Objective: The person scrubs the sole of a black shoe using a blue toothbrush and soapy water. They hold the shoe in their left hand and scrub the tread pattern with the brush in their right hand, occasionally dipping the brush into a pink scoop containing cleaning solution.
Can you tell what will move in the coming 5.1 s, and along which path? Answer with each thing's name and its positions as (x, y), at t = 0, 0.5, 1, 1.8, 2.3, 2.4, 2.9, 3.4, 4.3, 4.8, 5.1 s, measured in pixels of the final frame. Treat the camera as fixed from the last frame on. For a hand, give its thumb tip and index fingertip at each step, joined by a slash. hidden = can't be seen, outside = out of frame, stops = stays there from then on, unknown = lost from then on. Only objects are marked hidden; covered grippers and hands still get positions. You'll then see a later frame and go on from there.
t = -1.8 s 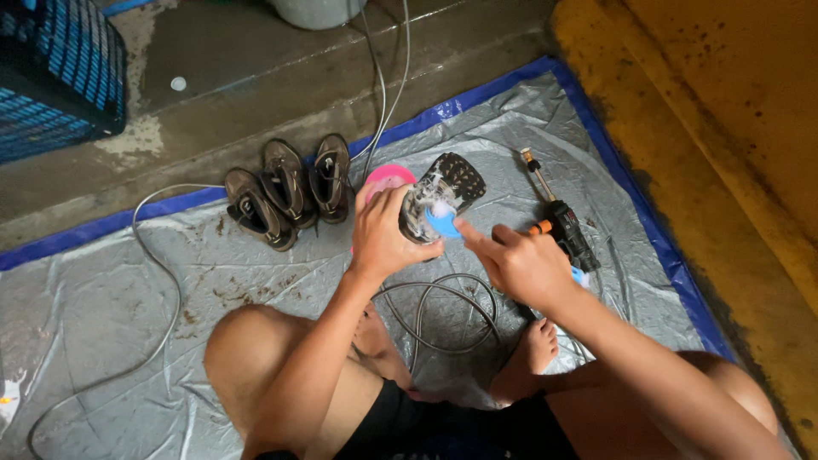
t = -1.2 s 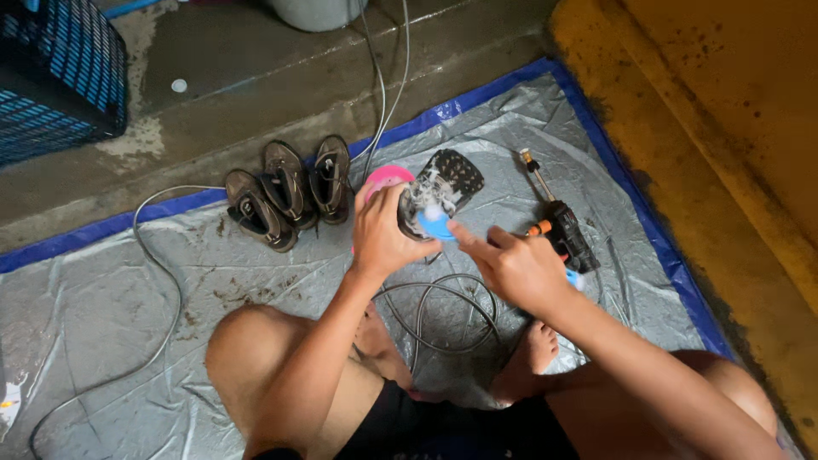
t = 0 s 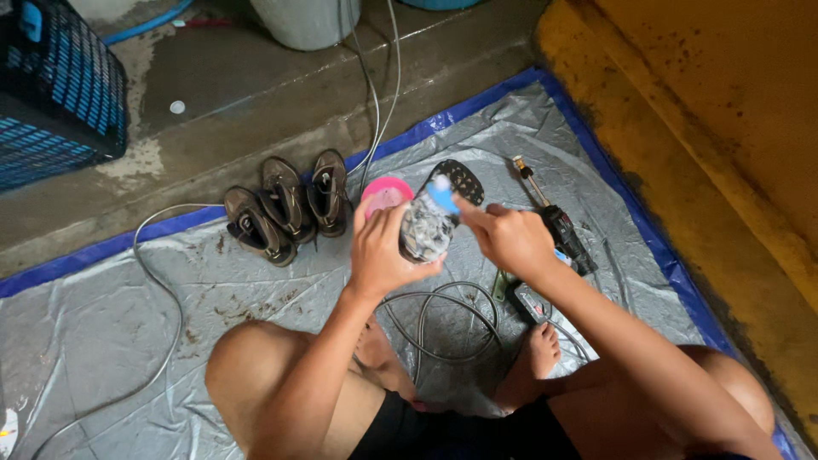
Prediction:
black-soled hiking shoe: (438, 212) (453, 208) (453, 228) (455, 229) (449, 229) (448, 230) (439, 227) (443, 229) (444, 237) (436, 236) (434, 234)
blue scrub brush: (501, 226) (515, 203) (516, 205) (530, 202) (509, 202) (506, 202) (508, 184) (519, 168) (518, 164) (513, 180) (534, 170)
left hand: (444, 257)/(410, 207) (452, 272)/(413, 218) (445, 242)/(423, 198) (445, 241)/(427, 200) (439, 234)/(425, 210) (437, 234)/(423, 211) (434, 227)/(420, 212) (440, 230)/(428, 216) (439, 235)/(427, 223) (428, 235)/(418, 227) (427, 230)/(419, 220)
right hand: (465, 222)/(460, 217) (488, 180)/(490, 190) (473, 215)/(485, 188) (495, 199)/(498, 182) (477, 191)/(474, 185) (475, 190)/(472, 185) (460, 190)/(491, 187) (455, 183)/(501, 177) (461, 175)/(504, 174) (463, 201)/(499, 193) (478, 191)/(517, 186)

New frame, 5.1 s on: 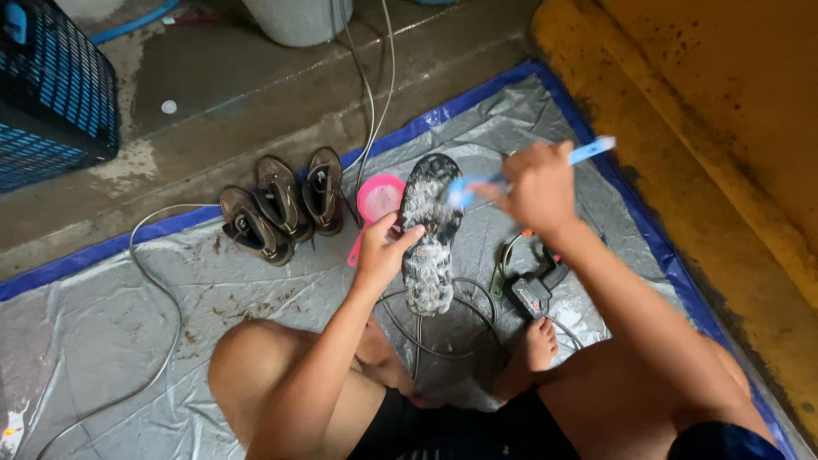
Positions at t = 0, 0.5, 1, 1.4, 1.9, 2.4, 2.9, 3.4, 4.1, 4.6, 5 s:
blue scrub brush: (530, 169) (509, 191) (501, 193) (502, 183) (490, 188) (488, 205) (533, 157) (532, 155) (495, 194) stops
left hand: (423, 229)/(415, 218) (423, 224)/(415, 210) (425, 220)/(418, 212) (426, 227)/(418, 217) (420, 217)/(418, 224) (418, 223)/(419, 225) (428, 228)/(428, 231) (423, 225)/(422, 231) (412, 238)/(409, 200) (411, 236)/(410, 197) (433, 246)/(416, 194)
right hand: (474, 190)/(513, 185) (461, 221)/(494, 208) (451, 219)/(487, 207) (452, 211)/(489, 199) (438, 222)/(478, 206) (439, 236)/(475, 222) (475, 168)/(516, 166) (476, 160)/(517, 159) (455, 211)/(467, 189) (450, 222)/(468, 194) (458, 203)/(467, 181)

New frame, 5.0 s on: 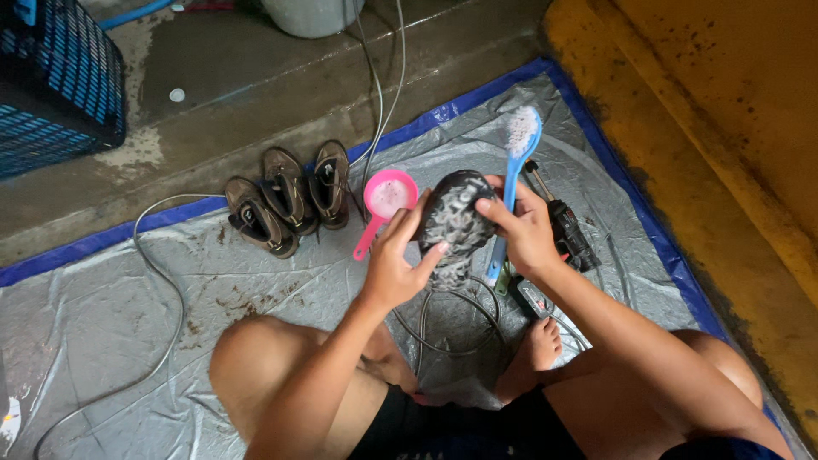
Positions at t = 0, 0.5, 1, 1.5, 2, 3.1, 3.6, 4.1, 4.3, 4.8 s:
black-soled hiking shoe: (455, 226) (454, 220) (453, 225) (450, 238) (445, 243) (450, 245) (444, 252) (435, 252) (430, 253) (428, 254)
blue scrub brush: (510, 192) (514, 186) (511, 162) (535, 164) (513, 181) (504, 196) (537, 168) (547, 169) (526, 191) (523, 195)
right hand: (471, 199)/(479, 177) (490, 196)/(486, 170) (508, 168)/(505, 195) (467, 177)/(513, 172) (457, 197)/(498, 190) (449, 218)/(494, 208) (482, 177)/(522, 177) (489, 193)/(529, 184) (475, 220)/(513, 206) (473, 226)/(512, 210)

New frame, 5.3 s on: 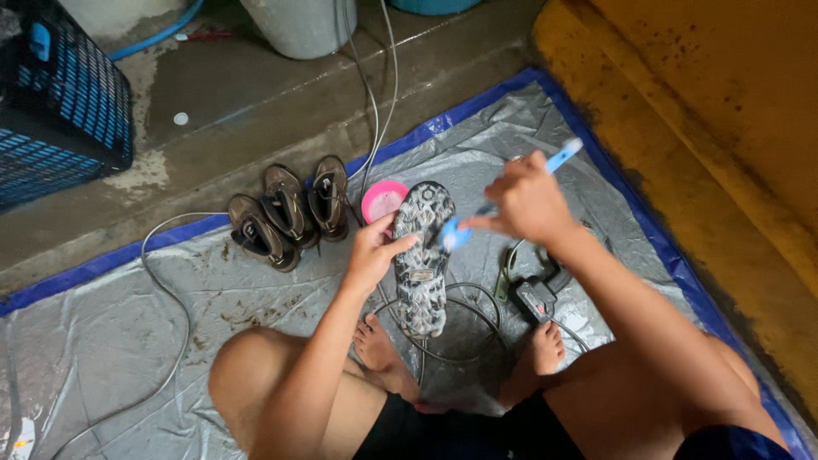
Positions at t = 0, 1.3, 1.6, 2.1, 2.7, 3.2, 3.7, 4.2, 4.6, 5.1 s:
blue scrub brush: (511, 192) (507, 197) (502, 190) (480, 222) (502, 199) (525, 168) (506, 177) (490, 196) (514, 191) (504, 189)
right hand: (462, 226)/(500, 208) (456, 233)/(497, 211) (447, 220)/(493, 204) (437, 255)/(471, 234) (454, 210)/(491, 205) (471, 180)/(509, 176) (453, 193)/(492, 188) (439, 212)/(478, 205) (476, 186)/(505, 202) (460, 185)/(494, 201)

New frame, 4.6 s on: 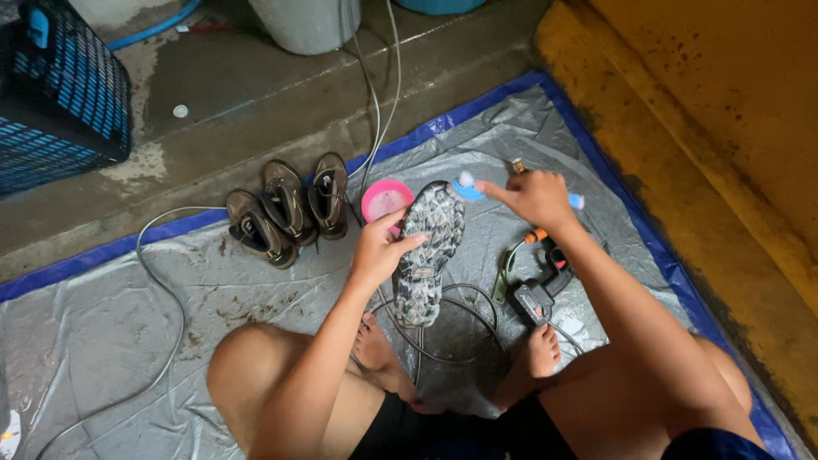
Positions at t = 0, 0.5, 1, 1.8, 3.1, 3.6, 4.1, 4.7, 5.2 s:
black-soled hiking shoe: (426, 253) (428, 258) (431, 262) (432, 262) (422, 248) (417, 241) (424, 243) (416, 230) (433, 244)
blue scrub brush: (518, 194) (508, 192) (500, 194) (511, 184) (501, 211) (486, 228) (491, 205) (496, 208) (466, 205)
left hand: (432, 239)/(418, 205) (435, 241)/(422, 208) (440, 245)/(429, 215) (437, 245)/(428, 212) (420, 227)/(408, 200) (409, 218)/(395, 195) (420, 219)/(404, 195) (401, 209)/(385, 192) (415, 207)/(406, 194)
right hand: (480, 188)/(508, 204) (464, 186)/(497, 204) (445, 216)/(487, 207) (454, 203)/(499, 195) (456, 234)/(492, 221) (446, 259)/(484, 241) (444, 234)/(485, 216) (456, 211)/(491, 219) (429, 221)/(446, 218)

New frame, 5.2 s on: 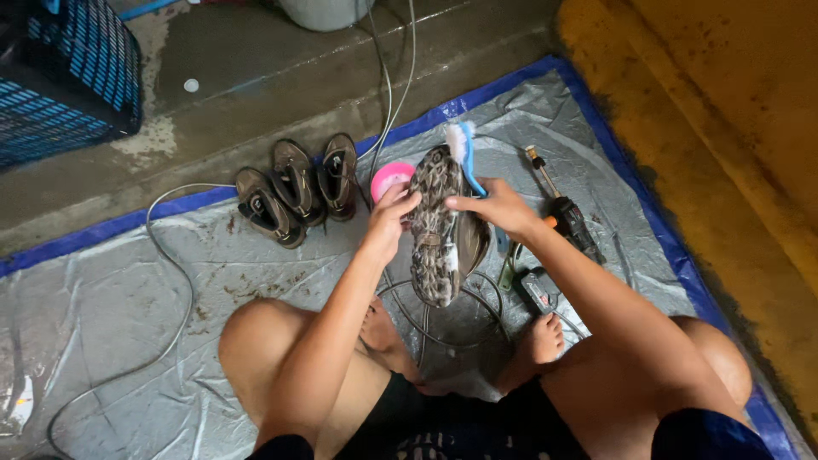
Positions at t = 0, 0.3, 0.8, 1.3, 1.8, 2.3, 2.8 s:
black-soled hiking shoe: (442, 227) (463, 190) (456, 186) (450, 183) (453, 183) (455, 188) (445, 180)
blue scrub brush: (478, 188) (506, 153) (509, 172) (508, 172) (504, 176) (544, 141) (507, 175)
left hand: (426, 189)/(417, 177) (469, 239)/(428, 204) (456, 232)/(427, 202) (445, 229)/(428, 202) (448, 230)/(432, 201) (452, 231)/(427, 195) (442, 230)/(419, 197)
right hand: (441, 203)/(457, 201) (454, 164)/(479, 172) (460, 192)/(503, 183) (459, 191)/(502, 184) (453, 194)/(496, 187) (486, 153)/(531, 152) (457, 190)/(496, 183)

